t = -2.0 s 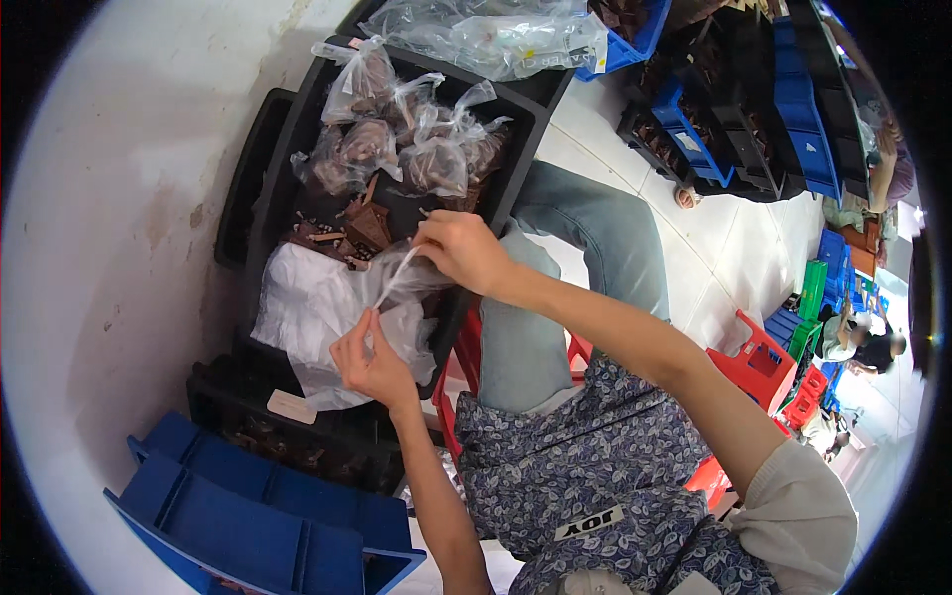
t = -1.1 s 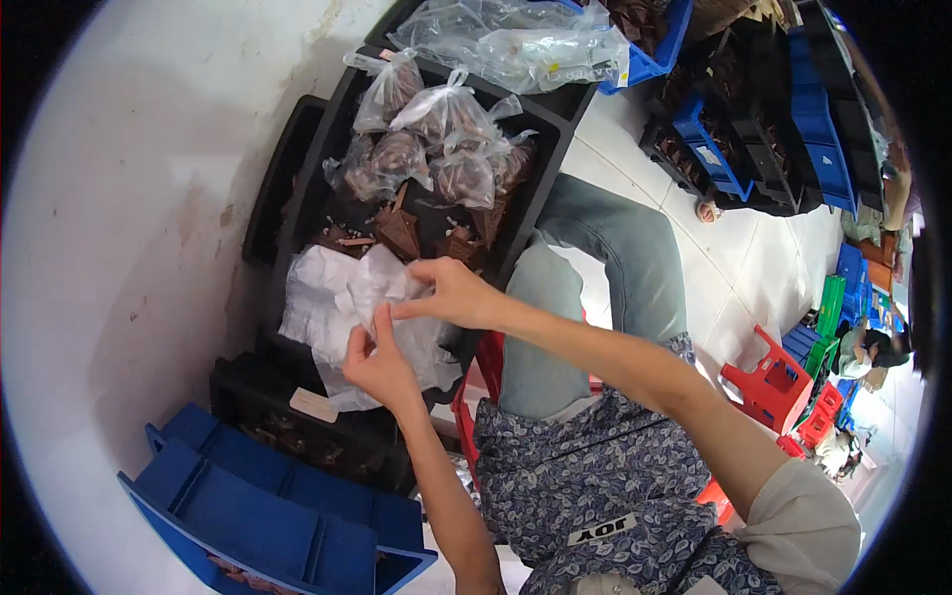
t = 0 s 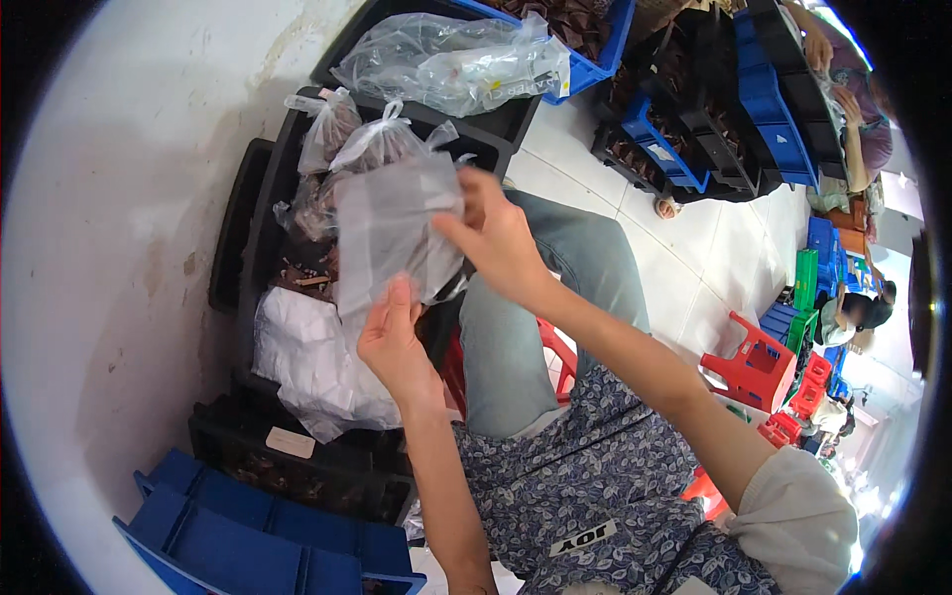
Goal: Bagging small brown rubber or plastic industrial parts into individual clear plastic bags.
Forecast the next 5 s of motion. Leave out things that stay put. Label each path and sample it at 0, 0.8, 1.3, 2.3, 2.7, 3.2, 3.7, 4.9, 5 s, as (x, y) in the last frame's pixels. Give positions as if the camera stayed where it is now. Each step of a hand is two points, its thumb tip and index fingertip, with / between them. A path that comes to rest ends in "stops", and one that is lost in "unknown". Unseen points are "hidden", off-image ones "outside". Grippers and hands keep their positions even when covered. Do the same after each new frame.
clear plastic bag: (399, 231) (390, 336) (372, 343) (390, 300) (386, 305) (403, 349) (402, 325) (380, 302) (383, 247)
bunch of brown parts: hidden hidden hidden (397, 320) (396, 305) (406, 319) (417, 334) hidden hidden
left hand: (395, 281)/(401, 278) (363, 368)/(366, 356) (343, 335)/(347, 320) (358, 315)/(363, 293) (328, 348)/(319, 332) (413, 343)/(413, 332) (391, 305)/(416, 309) (372, 338)/(350, 330) (350, 330)/(321, 322)
right hand: (446, 201)/(451, 193) (404, 250)/(416, 221) (383, 243)/(399, 229) (420, 328)/(396, 308) (449, 316)/(453, 309) (427, 364)/(422, 354) (413, 311)/(408, 301) (410, 316)/(398, 291) (412, 267)/(410, 238)

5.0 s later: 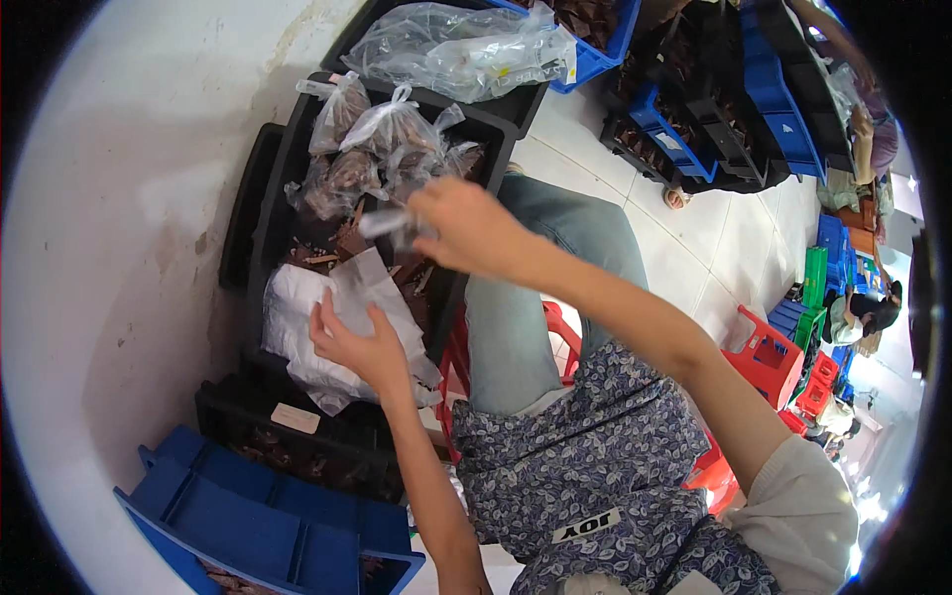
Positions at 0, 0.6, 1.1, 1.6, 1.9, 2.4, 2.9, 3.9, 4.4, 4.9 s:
clear plastic bag: (393, 223) (423, 156) stops
clear plastic bag: hidden (369, 305) (377, 195) (387, 231) (382, 286) (361, 291) (366, 295) (368, 327) (383, 327) (367, 316)
bunch of brown parts: (351, 237) (351, 237) (351, 237) (351, 237) (351, 237) (351, 237) (351, 237) (347, 246) (383, 250) (377, 322)
left hand: (358, 305)/(330, 297) (351, 313)/(345, 333) (393, 316)/(368, 304) (361, 278)/(370, 271) (345, 289)/(357, 285) (383, 300)/(359, 296) (384, 305)/(358, 303) (332, 341)/(344, 328) (326, 325)/(334, 306) (317, 325)/(316, 312)
right hand: (420, 243)/(419, 215) (363, 275)/(376, 275) (383, 160)/(390, 179) (398, 195)/(406, 209) (389, 311)/(380, 287) (386, 298)/(382, 276) (383, 307)/(389, 306) (367, 280)/(364, 247) (400, 288)/(403, 261) (413, 328)/(397, 318)

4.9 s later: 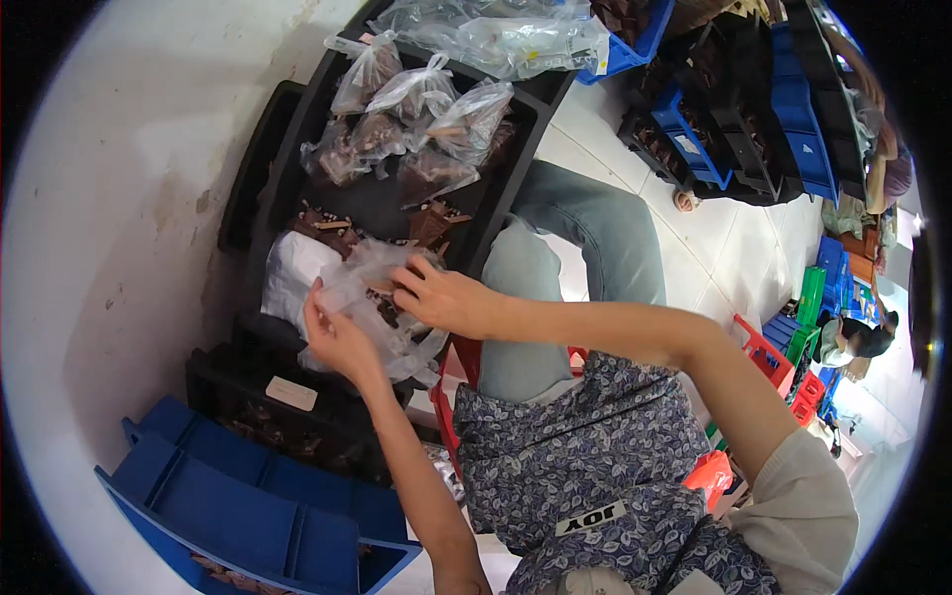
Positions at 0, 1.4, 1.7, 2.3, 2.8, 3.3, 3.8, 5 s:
clear plastic bag: (375, 290) (392, 285) (401, 290) (396, 300) (394, 295) (393, 310) (356, 177) (323, 95)
bunch of brown parts: (387, 297) (406, 277) hidden hidden hidden hidden (361, 189) (328, 107)
left hand: (321, 296)/(320, 282) (326, 308)/(332, 299) (423, 300)/(394, 254) (390, 296)/(368, 280) (365, 301)/(361, 301) (361, 301)/(353, 300) (300, 230)/(298, 229) (371, 306)/(358, 288)
right hand: (422, 306)/(407, 294) (462, 266)/(459, 268) (426, 291)/(410, 289) (403, 295)/(379, 276) (382, 263)/(386, 265) (370, 285)/(374, 293) (371, 127)/(369, 144) (442, 118)/(438, 143)

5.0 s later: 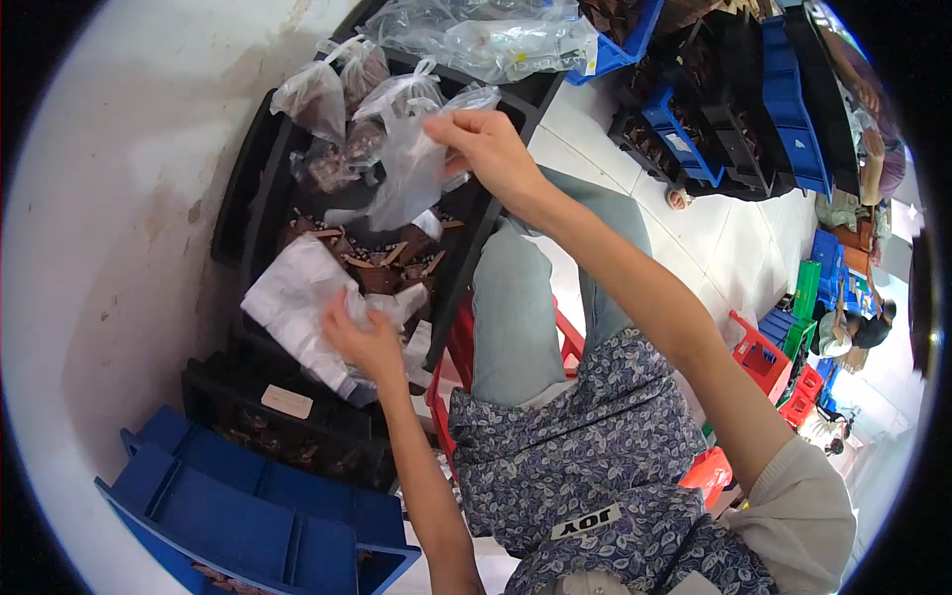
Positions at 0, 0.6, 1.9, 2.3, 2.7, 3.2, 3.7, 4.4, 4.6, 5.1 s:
clear plastic bag: (406, 171) (392, 230) (389, 236) (385, 248) (396, 257) (379, 305) (376, 302) (374, 313) (378, 312) (402, 293)
bunch of brown parts: (418, 239) hidden hidden hidden hidden hidden (404, 226) (368, 304) (372, 304) hidden
left hand: (364, 311)/(351, 293) (385, 257)/(377, 257) (295, 347)/(295, 333) (403, 299)/(414, 289) (398, 278)/(400, 283) (338, 336)/(340, 331) (342, 315)/(352, 298) (329, 331)/(338, 339) (339, 334)/(348, 353) (419, 319)/(398, 298)
right hand: (430, 122)/(427, 147) (424, 206)/(429, 180) (422, 208)/(417, 212) (428, 261)/(428, 247) (415, 275)/(415, 264) (410, 235)/(407, 229) (405, 255)/(395, 205) (397, 288)/(385, 258) (408, 279)/(416, 265) (405, 330)/(391, 317)

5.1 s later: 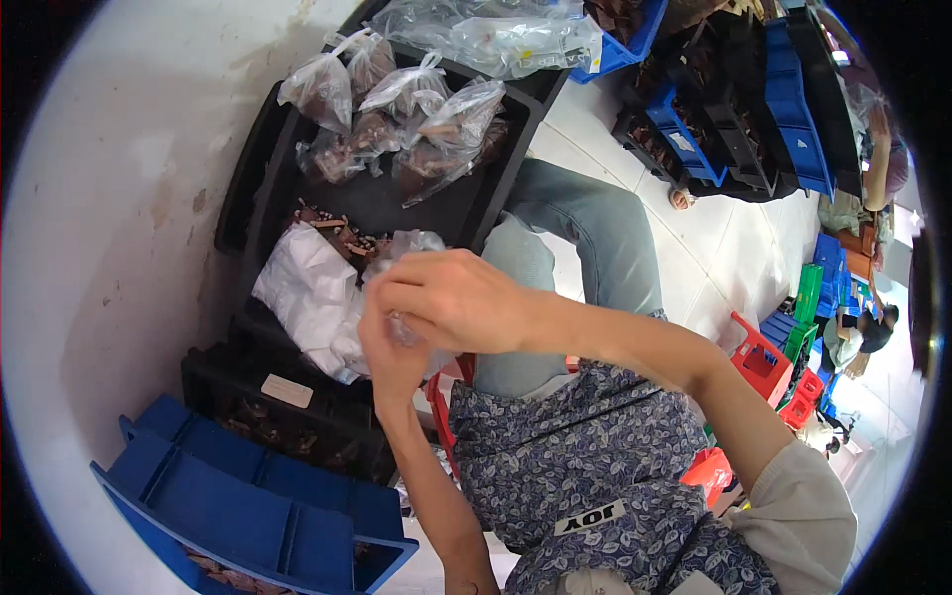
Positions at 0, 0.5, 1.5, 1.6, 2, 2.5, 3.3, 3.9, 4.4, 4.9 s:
clear plastic bag: (405, 283) (407, 277) (414, 318) (410, 308) (397, 238) (414, 146) stops
clear plastic bag: hidden hidden hidden hidden hidden (412, 238) (441, 262) (452, 246) (445, 241) (393, 258)
bunch of brown parts: hidden hidden (425, 327) (421, 314) (402, 249) (403, 156) stops
left hand: (422, 309)/(401, 288) (375, 292)/(384, 286) (371, 304)/(363, 301) (376, 305)/(366, 303) (364, 271)/(357, 271) (364, 213)/(366, 207) (378, 269)/(404, 258) (427, 268)/(442, 262) (415, 262)/(423, 255) (410, 278)/(410, 278)
right hand: (407, 319)/(393, 305) (400, 304)/(390, 295) (386, 283)/(386, 285) (387, 277)/(384, 284) (419, 194)/(425, 195) (433, 95)/(432, 101) (428, 202)/(428, 203) (449, 196)/(442, 171) (466, 196)/(467, 164) (410, 264)/(414, 262)

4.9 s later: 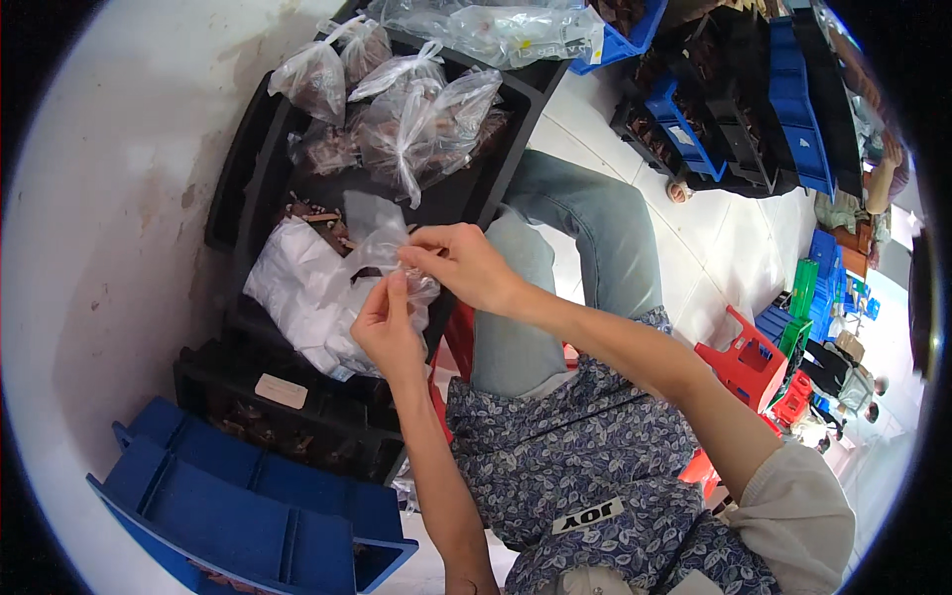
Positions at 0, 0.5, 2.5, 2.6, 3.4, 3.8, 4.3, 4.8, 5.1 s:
clear plastic bag: (387, 253) (385, 269) (359, 314) (359, 312) (364, 318) (371, 313) (404, 273) (395, 269) (406, 275)
stack of whitish plastic bags: (299, 284) (299, 284) (302, 247) (298, 241) (342, 217) stops
bunch of brown parts: hidden hidden (346, 211) (349, 207) (359, 271) (369, 295) (407, 248) (401, 252) (404, 261)
left hand: (405, 273)/(405, 273) (400, 283)/(394, 278) (338, 332)/(341, 312) (337, 330)/(341, 310) (327, 320)/(334, 297) (323, 322)/(311, 310) (377, 297)/(378, 296) (359, 325)/(363, 318) (408, 327)/(413, 314)
right hand: (404, 259)/(409, 257) (404, 260)/(401, 255) (358, 238)/(345, 198) (361, 237)/(352, 195) (368, 303)/(372, 254) (412, 288)/(370, 268) (445, 222)/(444, 201) (434, 247)/(442, 239) (392, 259)/(414, 232)

